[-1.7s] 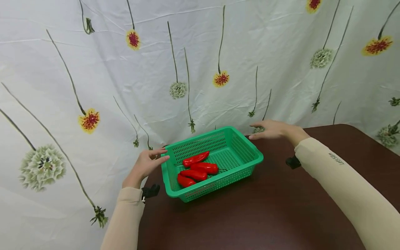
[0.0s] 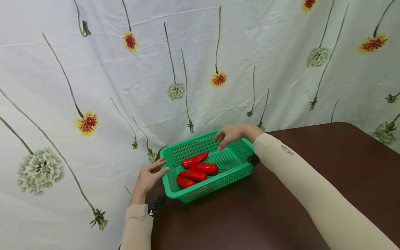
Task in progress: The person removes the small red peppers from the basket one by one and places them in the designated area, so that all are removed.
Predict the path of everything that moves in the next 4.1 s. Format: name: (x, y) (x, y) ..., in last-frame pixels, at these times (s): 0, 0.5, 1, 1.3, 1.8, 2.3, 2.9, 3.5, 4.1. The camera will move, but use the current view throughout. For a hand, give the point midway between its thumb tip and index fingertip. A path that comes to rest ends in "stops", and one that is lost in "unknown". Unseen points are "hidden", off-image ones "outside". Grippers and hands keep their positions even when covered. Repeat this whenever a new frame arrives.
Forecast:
left hand: (160, 164) (160, 164) (161, 164) (160, 165) (159, 169) (159, 172) stops
right hand: (207, 146) (204, 150) (202, 156) (201, 156) (204, 159) (203, 169) (203, 175) (203, 172) (201, 159)

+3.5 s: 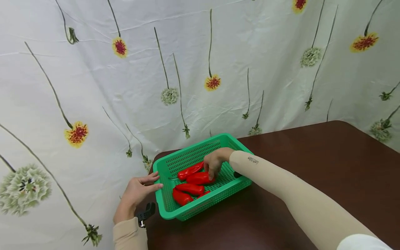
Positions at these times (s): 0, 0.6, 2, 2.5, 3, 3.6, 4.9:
red pepper: (200, 178) (200, 169) (219, 149) (233, 144) (248, 137) (262, 143) (276, 159)
right hand: (200, 177) (198, 165) (220, 143) (234, 137) (250, 133) (264, 140) (276, 153)

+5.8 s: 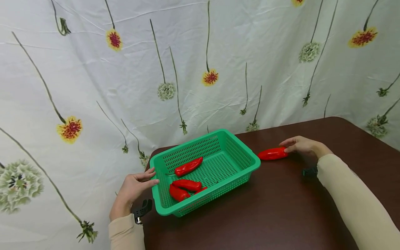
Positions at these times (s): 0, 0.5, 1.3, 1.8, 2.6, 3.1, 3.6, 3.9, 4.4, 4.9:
right hand: (273, 148) (263, 138) (225, 131) (205, 143) (187, 164) (185, 172) (189, 180) (190, 184) stops

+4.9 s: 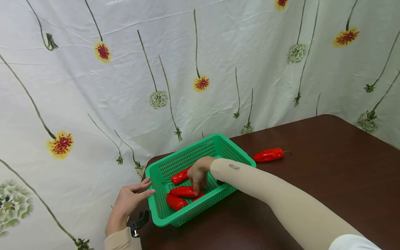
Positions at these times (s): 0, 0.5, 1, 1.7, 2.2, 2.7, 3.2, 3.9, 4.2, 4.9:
red pepper: (185, 192) (183, 187) (179, 178) (176, 163) (183, 160) (199, 156) (216, 154) (241, 147) (251, 145) (269, 149)
right hand: (188, 192) (187, 185) (179, 173) (180, 157) (187, 151) (203, 147) (220, 145) (246, 140) (256, 140) (273, 145)

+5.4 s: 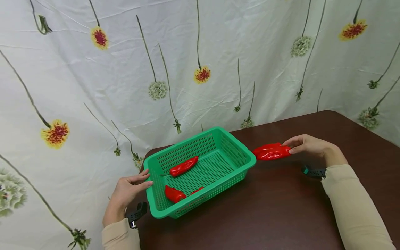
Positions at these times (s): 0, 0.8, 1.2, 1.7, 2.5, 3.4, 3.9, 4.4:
right hand: (276, 150) (277, 155) (277, 155) (277, 153) (253, 136) (191, 139) (187, 150) (187, 157)

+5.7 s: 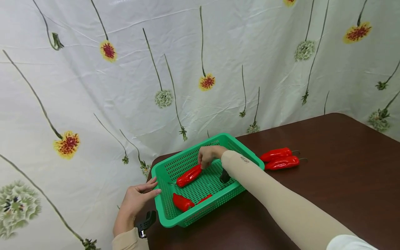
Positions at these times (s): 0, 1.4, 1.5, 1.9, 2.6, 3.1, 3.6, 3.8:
red pepper: (189, 176) (189, 166) (188, 164) (189, 157) (205, 146) (220, 140) (229, 140) (231, 140)
right hand: (192, 167) (185, 155) (184, 152) (184, 145) (197, 130) (209, 123) (214, 121) (214, 123)

